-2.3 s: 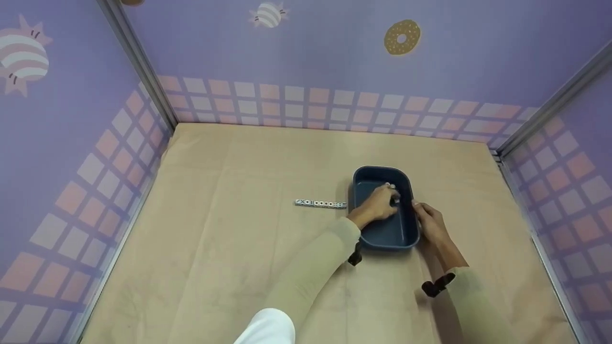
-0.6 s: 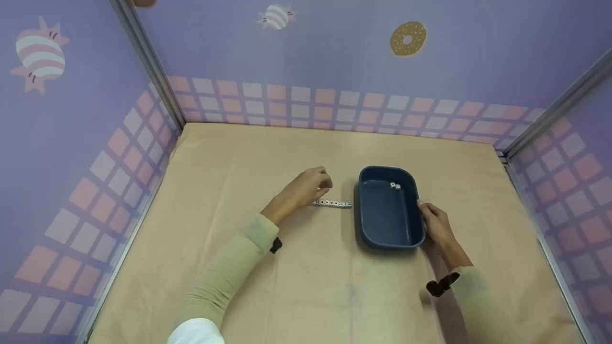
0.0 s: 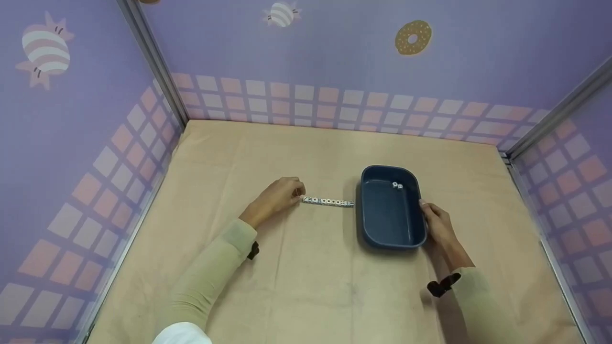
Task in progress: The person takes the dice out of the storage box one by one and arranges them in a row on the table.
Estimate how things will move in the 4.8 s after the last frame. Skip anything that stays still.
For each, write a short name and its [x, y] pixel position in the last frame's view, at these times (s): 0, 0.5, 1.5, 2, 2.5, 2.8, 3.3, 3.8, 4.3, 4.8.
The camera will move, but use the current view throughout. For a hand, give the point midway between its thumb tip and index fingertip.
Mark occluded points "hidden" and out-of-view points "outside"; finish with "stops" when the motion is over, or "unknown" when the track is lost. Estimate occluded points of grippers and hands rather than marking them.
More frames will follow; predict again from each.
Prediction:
left hand: [300, 194] [302, 197] [313, 192] [367, 178] [402, 180] [400, 181] [398, 183] [395, 189] [388, 196] [391, 189]

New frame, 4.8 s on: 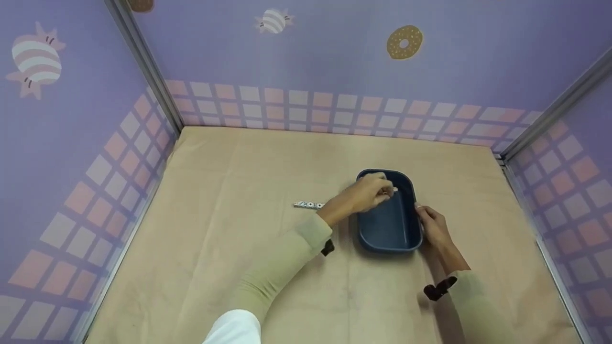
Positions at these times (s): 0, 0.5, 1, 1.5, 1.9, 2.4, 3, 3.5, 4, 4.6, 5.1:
small white die: [395, 189] [395, 189] [395, 189] [395, 189] [395, 189] [395, 189] [395, 189] [395, 189] [395, 189] [396, 193] [396, 203]
left hand: [386, 193] [334, 190] [295, 196] [294, 201] [294, 200] [311, 195] [382, 187] [400, 182] [398, 185] [396, 195] [396, 200]

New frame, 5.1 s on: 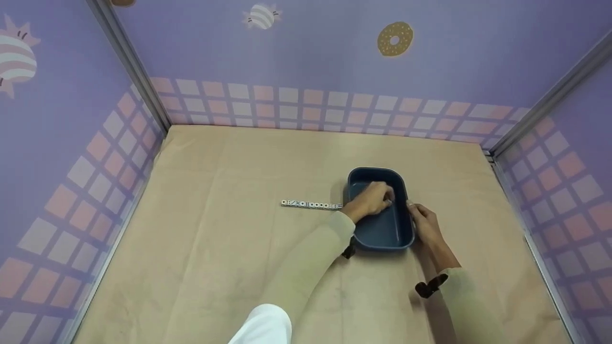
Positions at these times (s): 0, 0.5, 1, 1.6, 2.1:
small white die: [388, 201] [396, 209] [325, 192] [279, 198] [279, 202]
left hand: [388, 197] [394, 207] [324, 189] [279, 195] [280, 199]

